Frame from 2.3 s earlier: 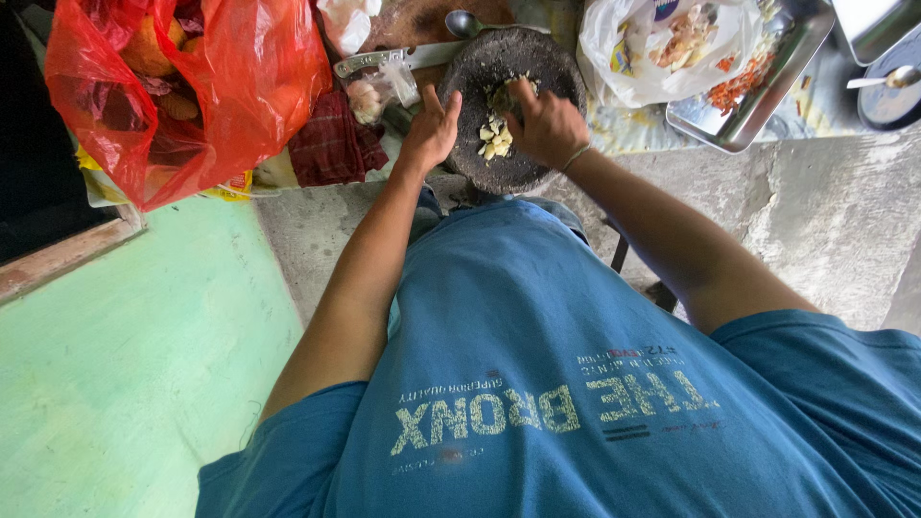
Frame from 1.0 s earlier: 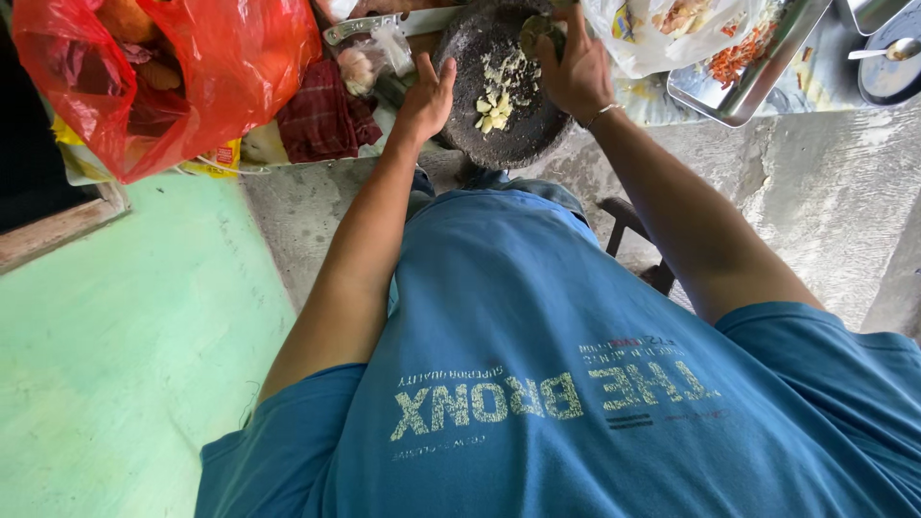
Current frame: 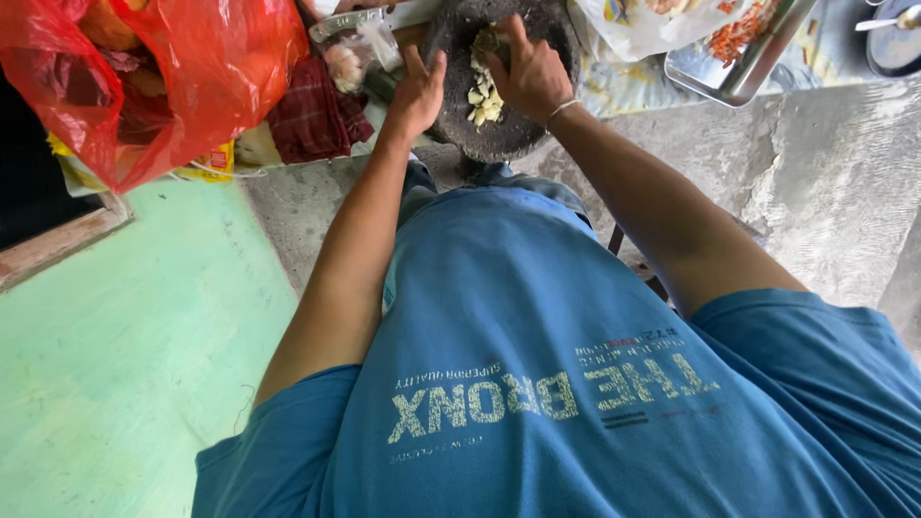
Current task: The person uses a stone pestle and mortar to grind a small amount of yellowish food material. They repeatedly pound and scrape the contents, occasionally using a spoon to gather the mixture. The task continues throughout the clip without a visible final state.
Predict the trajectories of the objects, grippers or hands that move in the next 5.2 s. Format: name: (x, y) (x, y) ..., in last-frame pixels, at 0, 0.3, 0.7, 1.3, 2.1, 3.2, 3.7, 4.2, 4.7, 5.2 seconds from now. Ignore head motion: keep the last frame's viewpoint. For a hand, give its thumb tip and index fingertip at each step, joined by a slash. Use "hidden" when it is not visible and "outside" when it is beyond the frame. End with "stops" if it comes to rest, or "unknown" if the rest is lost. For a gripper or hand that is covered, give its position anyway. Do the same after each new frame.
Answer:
dark stone pestle: (495, 48) (501, 96) (498, 90) (490, 104) (510, 125) (516, 103) (512, 83) (536, 65) (514, 78) (522, 72)
left hand: (438, 58)/(409, 52) (434, 56)/(406, 47) (435, 60)/(411, 53) (440, 58)/(408, 48) (434, 57)/(407, 47) (441, 62)/(417, 57) (451, 71)/(418, 60) (448, 68)/(416, 57) (439, 65)/(412, 62) (459, 71)/(422, 59)
right hand: (488, 54)/(501, 23) (500, 104)/(506, 84) (497, 113)/(497, 82) (492, 129)/(487, 103) (513, 150)/(509, 133) (513, 117)/(524, 87) (496, 98)/(506, 81) (545, 60)/(554, 45) (511, 86)/(521, 62) (505, 85)/(515, 71)

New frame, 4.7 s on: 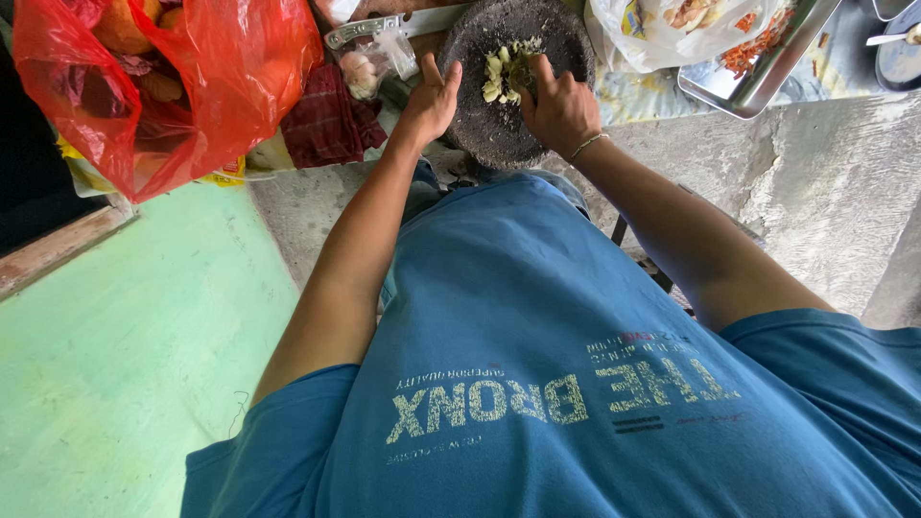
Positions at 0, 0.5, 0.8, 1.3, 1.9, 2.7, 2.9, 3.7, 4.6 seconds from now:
dark stone pestle: (525, 78) (532, 72) (522, 77) (525, 97) (524, 62) (523, 51) (534, 40) (531, 79) (530, 60)
left hand: (449, 64)/(421, 60) (470, 70)/(431, 58) (462, 75)/(431, 64) (459, 72)/(428, 60) (462, 59)/(429, 48) (460, 52)/(427, 43) (455, 57)/(428, 48) (457, 56)/(426, 43) (462, 65)/(423, 53)
right hand: (521, 86)/(533, 62) (515, 85)/(526, 71) (518, 82)/(536, 54) (521, 88)/(533, 65) (521, 72)/(533, 41) (521, 62)/(533, 32) (547, 36)/(555, 20) (533, 94)/(543, 65) (544, 47)/(548, 34)

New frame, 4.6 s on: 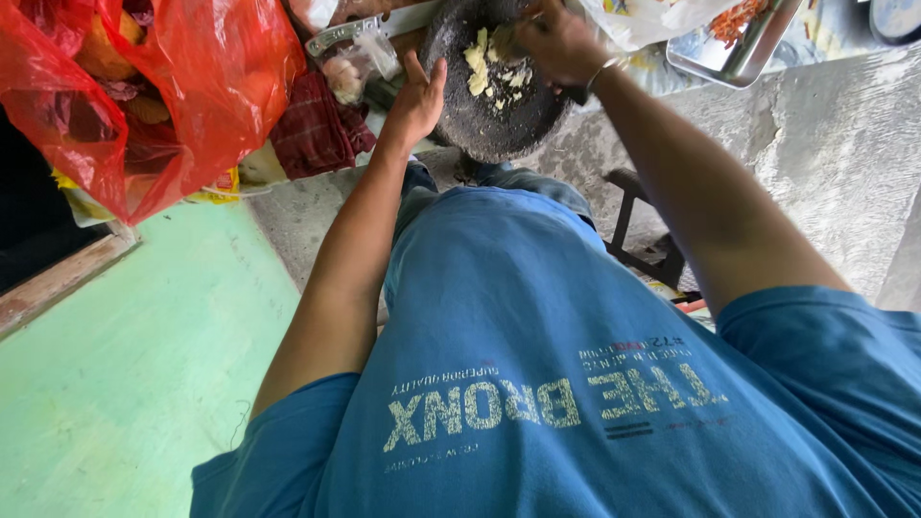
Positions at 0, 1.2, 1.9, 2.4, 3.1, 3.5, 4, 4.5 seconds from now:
dark stone pestle: (512, 43) (503, 102) (502, 41) (498, 31) (503, 86) (497, 85) (500, 86) (479, 90)
right hand: (525, 28)/(529, 14) (508, 103)/(514, 89) (492, 58)/(502, 21) (491, 52)/(503, 26) (503, 93)/(512, 64) (497, 93)/(507, 77) (493, 105)/(499, 78) (481, 98)/(488, 75)

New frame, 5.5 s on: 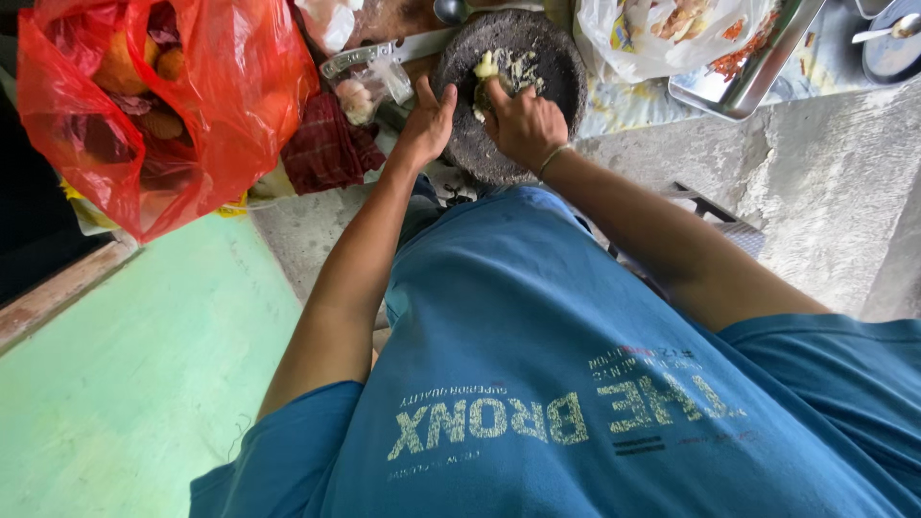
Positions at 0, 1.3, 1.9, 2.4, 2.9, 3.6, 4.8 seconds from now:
dark stone pestle: (489, 98) (487, 105) (485, 102) (534, 93) (495, 125) (504, 109) (501, 101)
right hand: (491, 106)/(498, 82) (481, 125)/(487, 96) (485, 117)/(489, 88) (530, 94)/(538, 69) (499, 136)/(507, 118) (500, 111)/(510, 89) (500, 100)/(507, 80)

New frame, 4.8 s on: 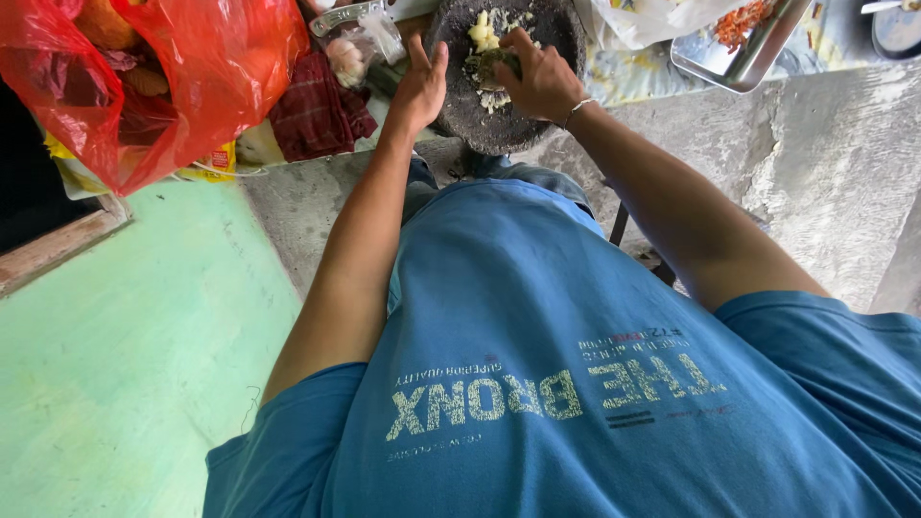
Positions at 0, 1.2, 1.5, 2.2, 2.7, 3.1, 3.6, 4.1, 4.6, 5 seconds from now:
dark stone pestle: (497, 68) (485, 96) (485, 93) (473, 61) (490, 78) (469, 28) (512, 61) (491, 85) (490, 80) (494, 71)
right hand: (496, 66)/(503, 45) (483, 113)/(482, 82) (481, 113)/(481, 78) (468, 67)/(474, 43) (485, 80)/(491, 52) (459, 38)/(469, 7) (508, 64)/(515, 44) (484, 105)/(490, 83) (486, 95)/(496, 74) (492, 79)/(505, 63)

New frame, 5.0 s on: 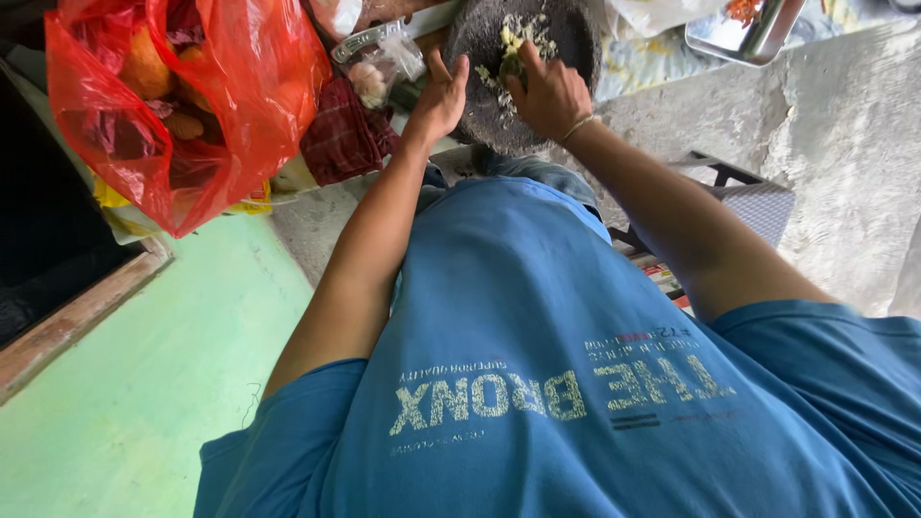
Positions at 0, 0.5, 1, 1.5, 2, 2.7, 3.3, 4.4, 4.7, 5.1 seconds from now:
dark stone pestle: (514, 70) (515, 68) (517, 62) (512, 80) (513, 84) (521, 72) (526, 77) (536, 82) (534, 85) (526, 81)
right hand: (512, 78)/(524, 61) (513, 65)/(523, 45) (509, 86)/(517, 48) (515, 86)/(525, 68) (506, 96)/(514, 68) (520, 82)/(532, 72) (525, 73)/(534, 62) (532, 90)/(544, 69) (528, 92)/(538, 74) (517, 94)/(526, 76)

